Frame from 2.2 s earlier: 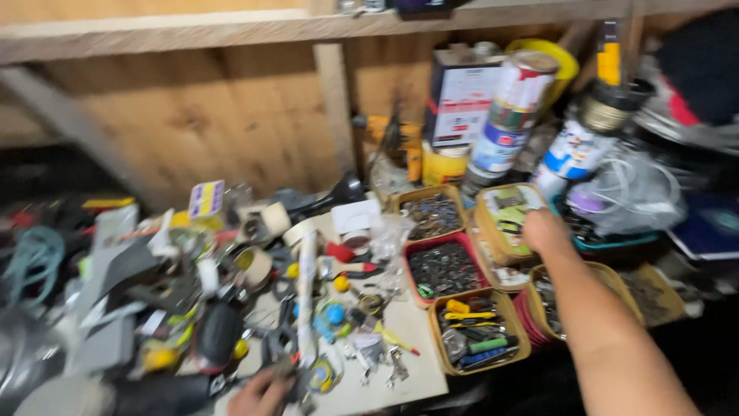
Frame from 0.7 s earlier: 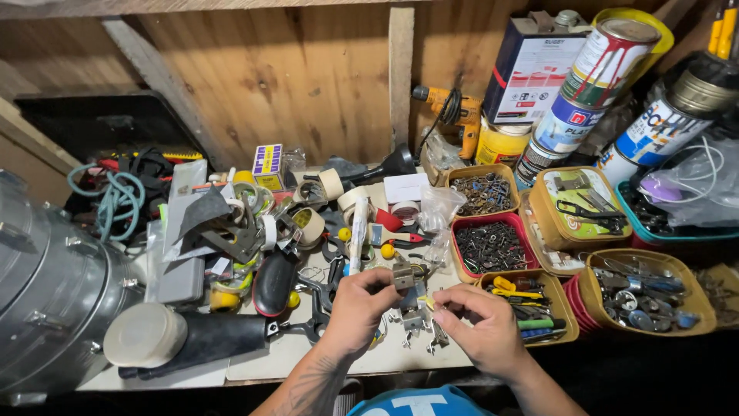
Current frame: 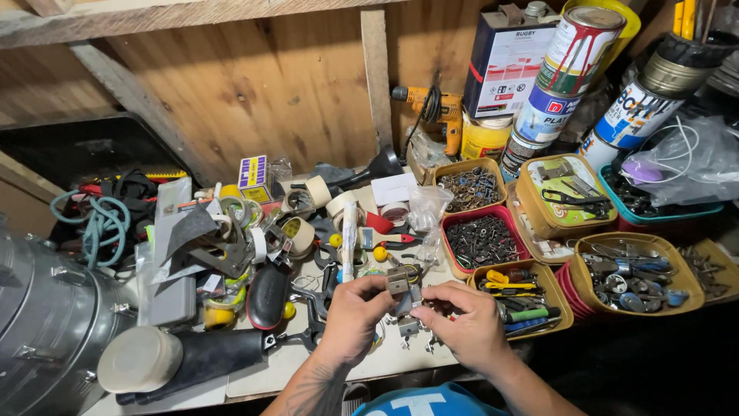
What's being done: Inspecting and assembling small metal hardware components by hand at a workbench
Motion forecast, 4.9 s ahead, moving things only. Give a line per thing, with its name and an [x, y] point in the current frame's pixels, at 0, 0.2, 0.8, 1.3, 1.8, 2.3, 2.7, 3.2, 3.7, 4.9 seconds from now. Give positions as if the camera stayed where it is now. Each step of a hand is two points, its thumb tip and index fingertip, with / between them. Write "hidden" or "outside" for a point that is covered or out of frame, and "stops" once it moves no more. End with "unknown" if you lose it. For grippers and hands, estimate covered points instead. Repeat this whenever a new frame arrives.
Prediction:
flat metal hinge latch: [401, 284] [400, 284] [402, 285] [413, 310] [414, 304] [416, 309] [422, 306] [424, 311] [430, 307] [437, 320]
thin metal pin: [417, 305] [417, 305] [413, 327] [420, 335] [417, 345] [442, 322] hidden hidden hidden hidden
left hand: [401, 293]/[401, 290] [401, 293]/[402, 289] [403, 294]/[404, 289] [405, 309]/[409, 306] [410, 315]/[410, 313] [414, 315]/[415, 313] [421, 316]/[423, 306] [419, 321]/[422, 317] [424, 327]/[423, 318] [427, 330]/[429, 320]
right hand: [415, 312]/[421, 293] [414, 310]/[422, 293] [419, 335]/[417, 325] [424, 339]/[420, 329] [421, 354]/[417, 344] [461, 313]/[451, 307] [425, 323]/[420, 323] [429, 318]/[427, 325] [431, 325]/[420, 313] [448, 304]/[431, 306]

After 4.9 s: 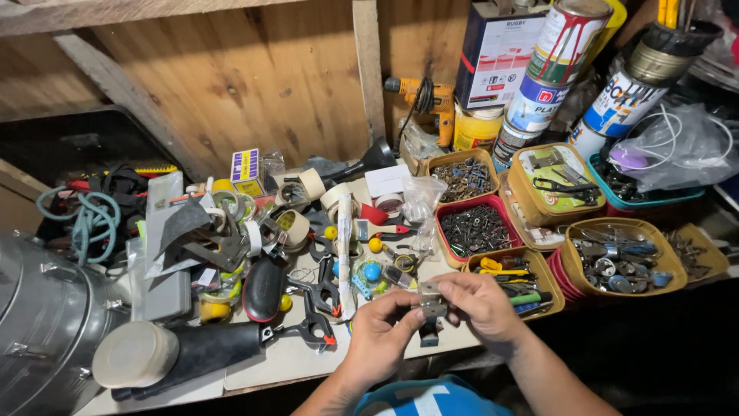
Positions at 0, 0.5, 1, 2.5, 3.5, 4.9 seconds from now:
flat metal hinge latch: [432, 302] [427, 306] [424, 304] [422, 300] [398, 270] [404, 279]
thin metal pin: hidden hidden hidden hidden [445, 298] [413, 282]
left hand: [422, 311]/[424, 302] [418, 314]/[422, 306] [417, 311]/[420, 302] [414, 308]/[417, 298] [395, 284]/[397, 270] [405, 282]/[402, 275]
right hand: [442, 287]/[426, 289] [434, 291]/[421, 293] [435, 308]/[431, 305] [424, 308]/[427, 305] [455, 295]/[442, 285] [421, 285]/[420, 272]

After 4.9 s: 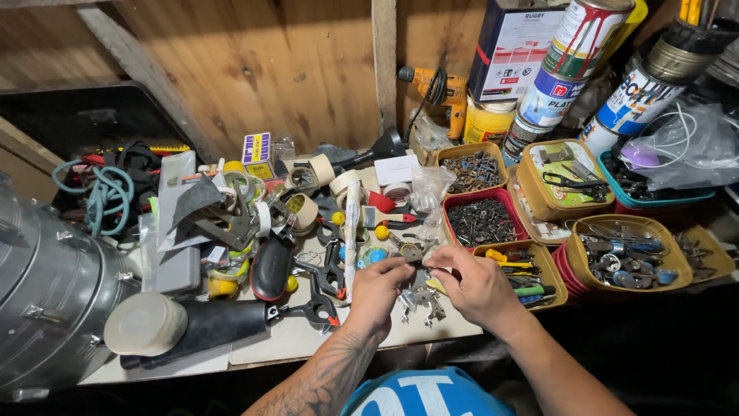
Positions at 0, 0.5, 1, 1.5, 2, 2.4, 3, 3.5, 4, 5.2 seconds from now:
flat metal hinge latch: [415, 265] [417, 272] [413, 272] [416, 261] [398, 267] [478, 226] [570, 163] [559, 161] hidden hidden
left hand: [415, 268]/[412, 261] [417, 269]/[412, 262] [419, 269]/[414, 261] [414, 268]/[412, 259] [398, 273]/[395, 266] [483, 221]/[483, 219] [563, 165]/[558, 167] [484, 215]/[483, 192] [341, 300]/[335, 284] [392, 307]/[386, 313]
right hand: [431, 270]/[432, 257] [423, 281]/[432, 277] [417, 280]/[431, 285] [426, 275]/[437, 281] [576, 193]/[573, 188] [583, 189]/[581, 183] [617, 204]/[617, 197] [584, 182]/[585, 173] [584, 177]/[592, 163] [432, 314]/[432, 312]

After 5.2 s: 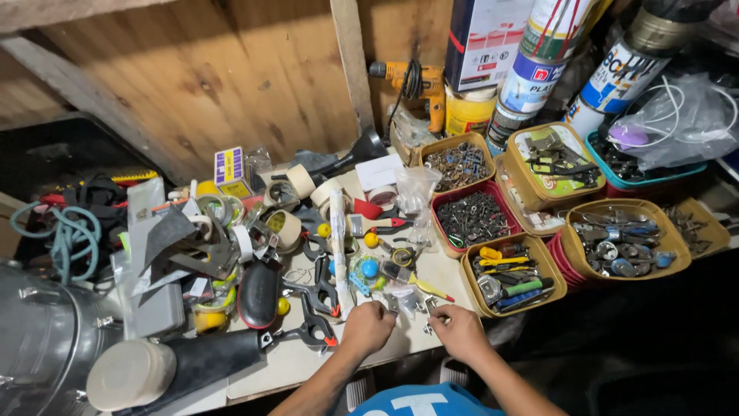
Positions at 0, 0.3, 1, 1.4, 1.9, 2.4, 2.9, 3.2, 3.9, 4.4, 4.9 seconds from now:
shiny metal toggle latch: [433, 310] [412, 299] [403, 301] [397, 307] [396, 317] [402, 322] [399, 323] [399, 322] [400, 318] [400, 315] [393, 325]
left hand: [389, 316]/[384, 323] [397, 312]/[403, 316] [402, 321]/[394, 296] [394, 316]/[390, 292] [391, 321]/[401, 306] [409, 340]/[398, 309] [405, 339]/[391, 320] [405, 338]/[393, 318] [401, 334]/[390, 317] [402, 330]/[393, 310] [391, 324]/[390, 313]
right hand: [431, 317]/[431, 315] [424, 290]/[411, 279] [429, 282]/[414, 279] [432, 291]/[422, 288] [430, 298]/[424, 291] [427, 309]/[417, 289] [428, 307]/[418, 294] [428, 307]/[416, 294] [436, 302]/[423, 291] [438, 303]/[433, 290] [430, 305]/[428, 294]

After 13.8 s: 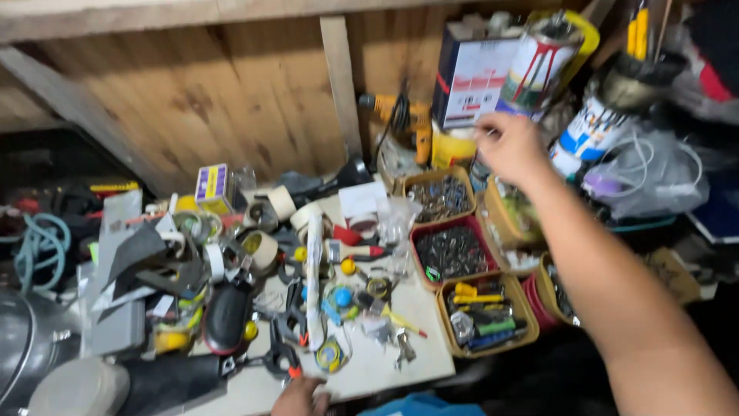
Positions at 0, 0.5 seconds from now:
left hand: [327, 396]/[323, 379] [390, 359]/[379, 361]
right hand: [477, 134]/[475, 125] [413, 328]/[407, 321]

